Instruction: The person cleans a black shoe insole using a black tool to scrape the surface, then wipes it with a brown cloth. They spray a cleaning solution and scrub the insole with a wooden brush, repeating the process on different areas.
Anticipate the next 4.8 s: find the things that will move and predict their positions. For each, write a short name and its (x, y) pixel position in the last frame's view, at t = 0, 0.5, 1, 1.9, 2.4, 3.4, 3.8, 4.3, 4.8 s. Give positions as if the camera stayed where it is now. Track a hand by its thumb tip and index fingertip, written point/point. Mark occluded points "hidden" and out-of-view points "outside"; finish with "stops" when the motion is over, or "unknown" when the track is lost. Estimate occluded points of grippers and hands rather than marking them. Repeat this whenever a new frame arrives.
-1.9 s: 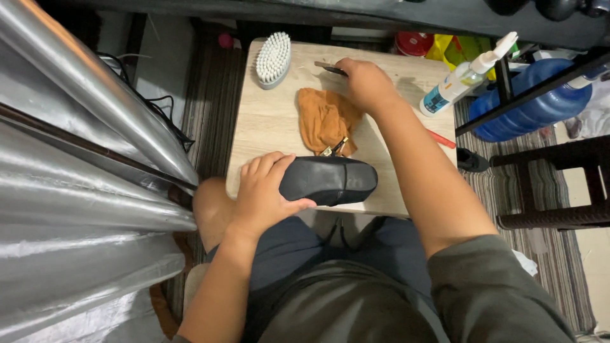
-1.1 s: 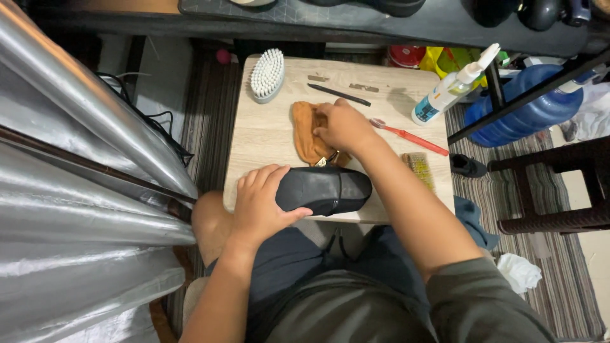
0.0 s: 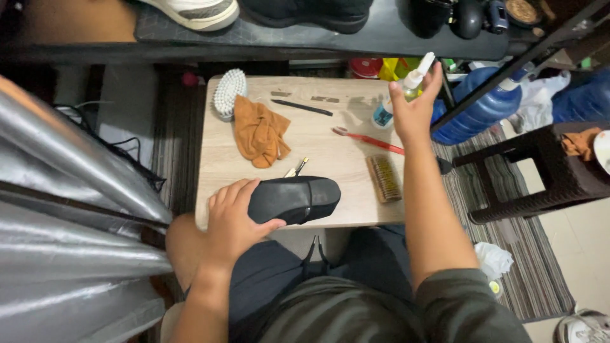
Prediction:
black shoe: (284, 200) (284, 202) (285, 199) (284, 200) (285, 199) (284, 199) (282, 199) (268, 205) (264, 207)
spray bottle with blue label: (401, 94) (364, 235) (324, 254) (388, 84) stops
wooden scrub brush: (383, 178) (383, 178) (383, 178) (383, 178) (383, 178) (384, 153) (341, 187) (273, 198) (275, 211)
left hand: (284, 224)/(257, 181) (284, 235)/(255, 183) (282, 231)/(256, 182) (285, 228)/(255, 181) (283, 228)/(256, 179) (282, 228)/(255, 180) (281, 234)/(253, 180) stops
right hand: (395, 84)/(438, 64) (336, 210)/(335, 202) (299, 219)/(291, 215) (395, 67)/(415, 43) (362, 156)/(372, 138) (385, 160)/(419, 138) (333, 168)/(339, 143) (280, 202)/(271, 174) (281, 252)/(274, 189)

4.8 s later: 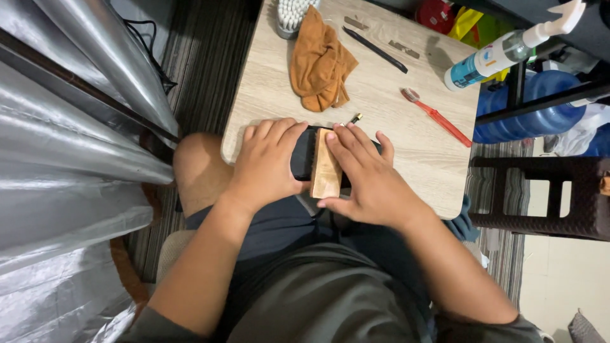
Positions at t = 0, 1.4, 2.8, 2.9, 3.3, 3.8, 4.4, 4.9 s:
wooden scrub brush: (327, 164) (326, 173) (322, 173) (340, 144) (339, 148) (327, 163) (321, 165) (317, 175)
left hand: (315, 190)/(305, 124) (304, 147)/(304, 120) stops
right hand: (319, 209)/(330, 139) (307, 217)/(313, 160) (302, 211)/(313, 159) (320, 175)/(336, 132) (314, 181)/(335, 135) (310, 204)/(317, 148) (302, 206)/(321, 143) (301, 220)/(312, 156)

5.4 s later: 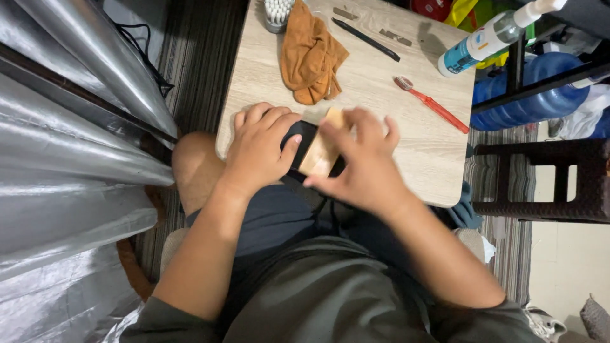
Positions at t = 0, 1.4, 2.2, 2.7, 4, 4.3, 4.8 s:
black shoe: (305, 149) (308, 153) (306, 150) (305, 148) (307, 150) (306, 147) (318, 157)
wooden scrub brush: (324, 143) (330, 134) (328, 143) (322, 156) (328, 156) (320, 160) (364, 122)
right hand: (304, 185)/(323, 128) (311, 170)/(328, 116) (307, 181)/(327, 125) (306, 198)/(319, 138) (310, 196)/(324, 142) (299, 196)/(319, 144) (337, 152)/(369, 105)

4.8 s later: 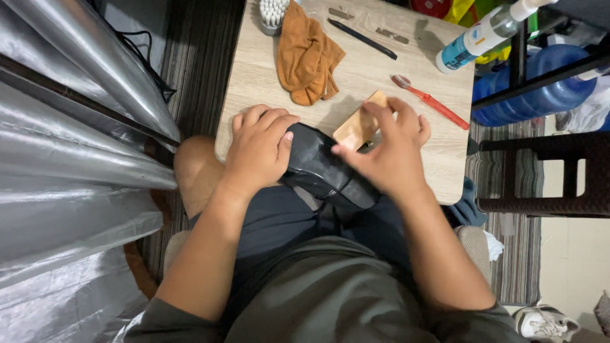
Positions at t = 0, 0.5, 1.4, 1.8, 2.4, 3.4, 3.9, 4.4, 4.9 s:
black shoe: (315, 159) (312, 158) (309, 153) (309, 150) (309, 157) (314, 144) (316, 136) (323, 131) (326, 132)
wooden scrub brush: (360, 123) (343, 136) (337, 150) (308, 180) (337, 134) (337, 151) (345, 139) (349, 135) (340, 147)
left hand: (291, 134)/(299, 120) (291, 134)/(299, 120) (293, 135)/(301, 121) (292, 135)/(300, 120) (291, 134)/(299, 120) (311, 144)/(298, 120) (316, 168)/(296, 111) (316, 170)/(297, 104) (317, 168)/(301, 106)
right hand: (334, 154)/(365, 106) (320, 163)/(346, 120) (313, 183)/(339, 135) (289, 217)/(305, 166) (317, 165)/(339, 119) (315, 183)/(336, 132) (333, 180)/(339, 117) (329, 165)/(343, 127) (339, 174)/(341, 133)

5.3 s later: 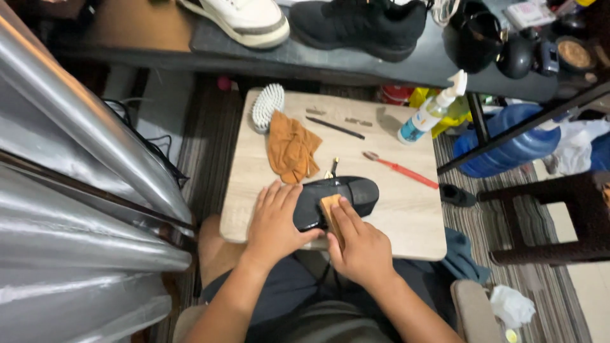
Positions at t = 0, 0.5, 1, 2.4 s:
wooden scrub brush: (334, 217) (314, 180) (329, 216) (318, 173)
right hand: (331, 237)/(335, 206) (311, 196)/(312, 169) (329, 236)/(328, 206) (312, 189)/(313, 167)

